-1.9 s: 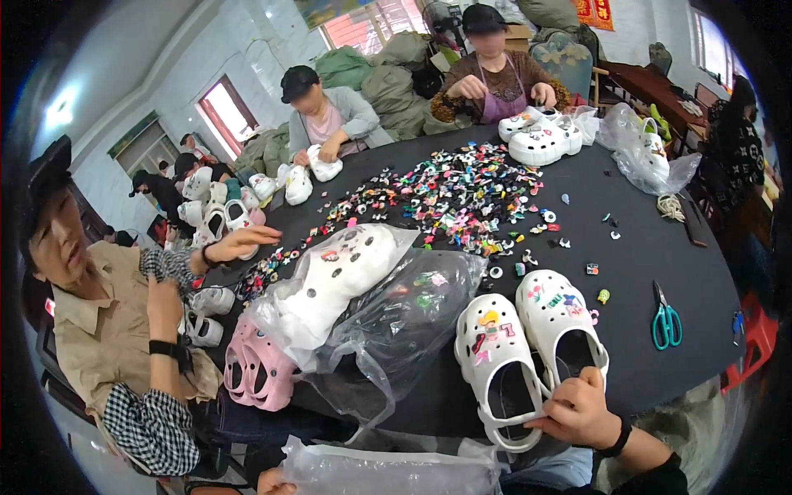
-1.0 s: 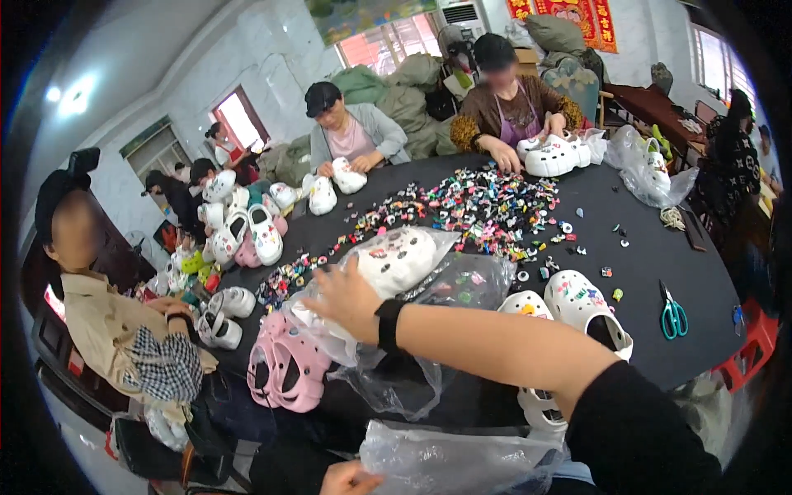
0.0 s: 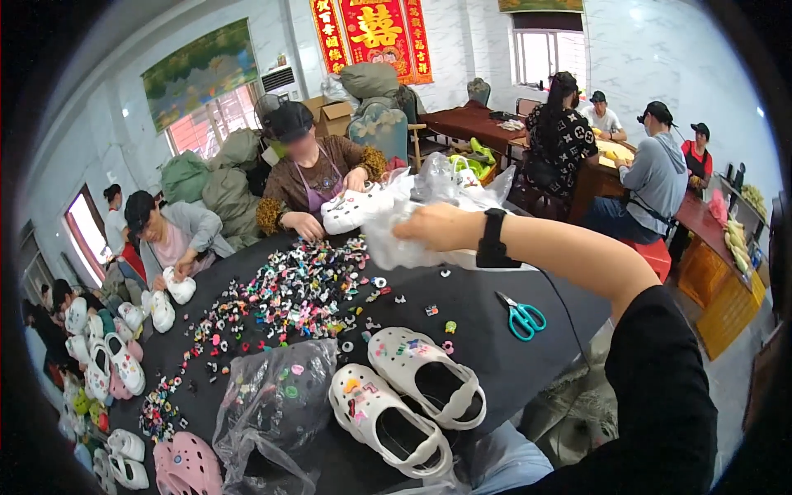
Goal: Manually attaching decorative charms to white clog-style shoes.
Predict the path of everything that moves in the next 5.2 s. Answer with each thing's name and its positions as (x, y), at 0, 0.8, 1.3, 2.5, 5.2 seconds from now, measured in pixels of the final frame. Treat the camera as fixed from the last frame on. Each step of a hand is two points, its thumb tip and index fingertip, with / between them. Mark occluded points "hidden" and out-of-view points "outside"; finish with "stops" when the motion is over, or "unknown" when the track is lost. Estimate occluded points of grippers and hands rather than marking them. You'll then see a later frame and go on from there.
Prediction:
bagged pair of white clogs: (427, 223) (423, 260) (429, 244) (443, 240) (443, 240)
bagged pair of white clogs: hidden hidden hidden (96, 410) (357, 285)
clear plastic bag with charms: (275, 408) (275, 408) (275, 408) (265, 422) (524, 277)
right hand: (422, 245)/(407, 240) (422, 300)/(415, 302) (420, 267)/(415, 268) (283, 455)/(267, 453) (392, 309)/(365, 284)

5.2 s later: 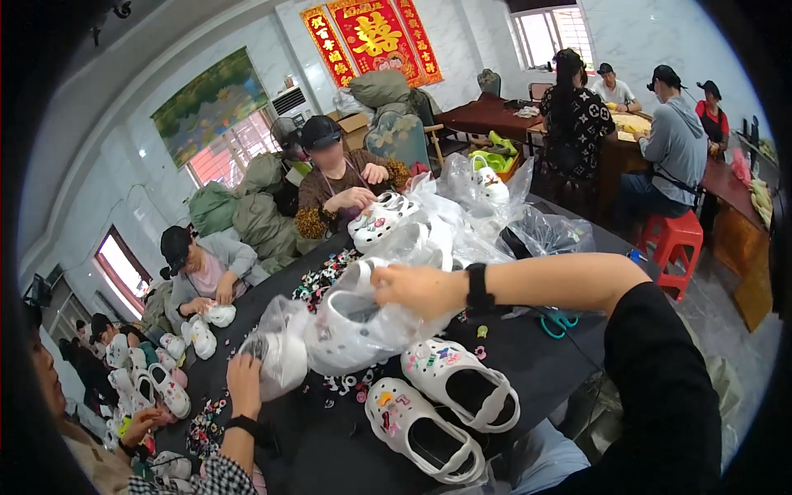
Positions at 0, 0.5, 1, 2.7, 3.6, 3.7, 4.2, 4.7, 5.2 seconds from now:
bagged pair of white clogs: (458, 229) (436, 187) (450, 204) (415, 215) stops
bagged pair of white clogs: (377, 303) (429, 278) stops
translucent white wrapping sheet: hidden hidden outside (389, 446) (423, 442) (418, 448) (434, 470) (409, 432) (418, 491)
left hand: outside (327, 399)/(325, 404) outside outside/(301, 494) outside outside outside (305, 476)/(284, 465) outside
right hand: (412, 324)/(381, 303) (494, 215)/(486, 169) (496, 231)/(490, 200) (503, 344)/(478, 353) (539, 394)/(527, 389) (549, 397)/(530, 387) (555, 374)/(538, 366) (463, 351)/(458, 344) outside

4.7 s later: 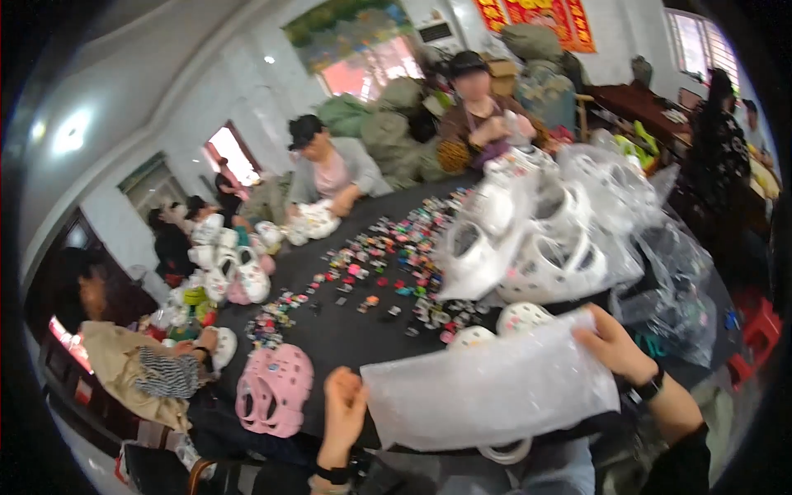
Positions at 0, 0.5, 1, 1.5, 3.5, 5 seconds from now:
translucent white wrapping sheet: (489, 390) (475, 453) (518, 482) (549, 473) (633, 427) (548, 373)
left hand: (364, 392)/(350, 374) (432, 457)/(441, 448) outside outside/(412, 455) (508, 481)/(506, 463) outside
right hand: (575, 335)/(573, 325) outside (513, 484)/(494, 470) outside (608, 430)/(626, 395) (572, 377)/(571, 366)

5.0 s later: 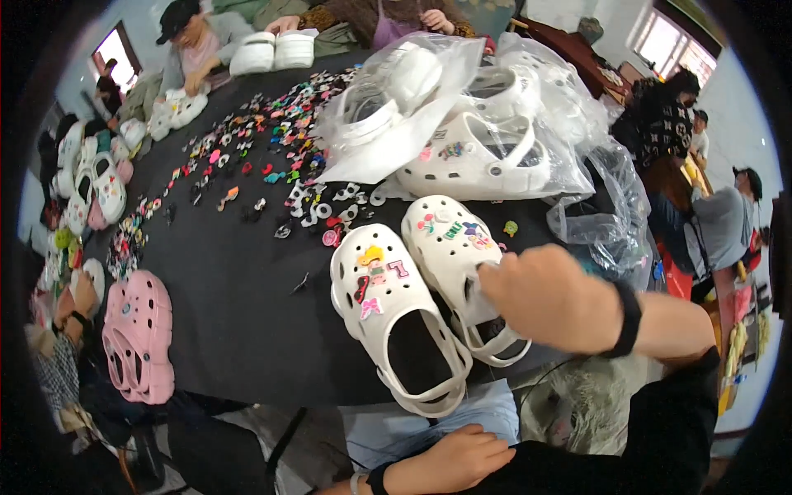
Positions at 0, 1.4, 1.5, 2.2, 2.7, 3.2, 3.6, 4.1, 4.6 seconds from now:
white clog with pink L and yellow charms: (396, 316) (396, 316) (396, 316) (329, 306) (356, 290) (402, 261) (382, 266) (390, 327) (406, 320)
white clog with green lettering charm: (460, 272) (460, 272) (460, 272) (436, 326) (357, 372) (356, 342) (342, 338) (318, 364) (332, 356)
translucent white wrapping sheet: (483, 297) (308, 313) stops
left hand: (501, 467)/(510, 459) (468, 453)/(481, 445) (464, 453)/(477, 445) (304, 401)/(286, 329) (290, 282)/(333, 260) (313, 275)/(340, 225) (339, 381)/(280, 341) (297, 388)/(267, 342) (299, 373)/(282, 332)
right hand: (511, 303)/(509, 287) (536, 325)/(535, 295) (552, 316)/(552, 285) (477, 432)/(488, 355) (350, 481)/(332, 445) (401, 481)/(371, 447) (452, 296)/(445, 257) (455, 401)/(453, 364) (423, 335)/(444, 320)

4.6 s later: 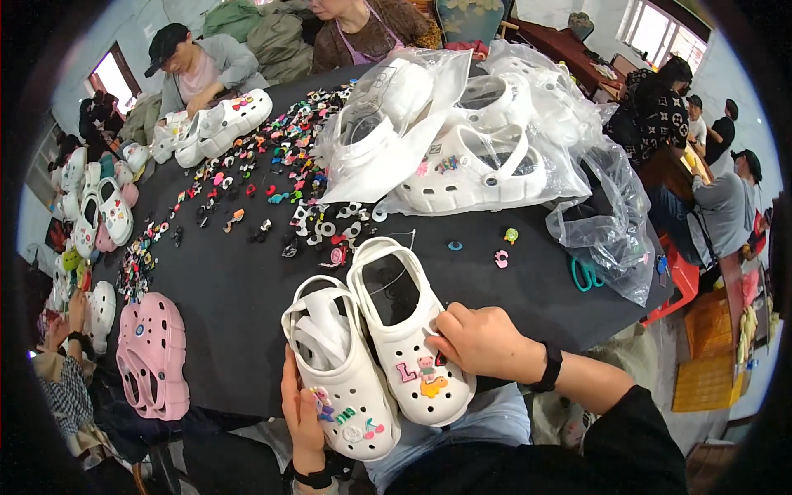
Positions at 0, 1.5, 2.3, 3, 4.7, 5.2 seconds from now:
left hand: (311, 387)/(293, 348) (318, 386)/(311, 397) (333, 406)/(308, 412) (378, 440)/(336, 437) (388, 421)/(375, 419) (367, 420)/(342, 421)
right hand: (429, 345)/(448, 330) (441, 329)/(451, 324) (479, 339)/(488, 340) (431, 388)/(456, 384) unknown

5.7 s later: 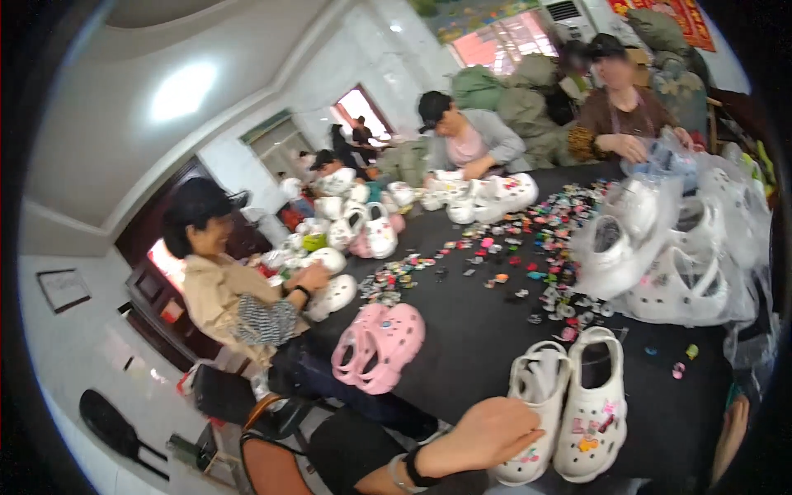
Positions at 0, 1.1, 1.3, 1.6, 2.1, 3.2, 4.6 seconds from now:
white clog with pink L and yellow charms: (592, 406) (600, 402) (600, 404) (603, 402) (601, 400) (604, 387) (608, 404)
teal-handled scissors: hidden (686, 430) (686, 423) (657, 438) (642, 441) (591, 429) (636, 461)
red and black sunglasses charm: (606, 423) hidden hidden (593, 423) (592, 424) hidden (615, 392)
left hand: (543, 434)/(532, 429) (599, 426)/(601, 412) (588, 421)/(597, 413) (582, 424)/(596, 420) (577, 421)/(589, 418) (579, 425)/(589, 422) (603, 397)/(607, 388)

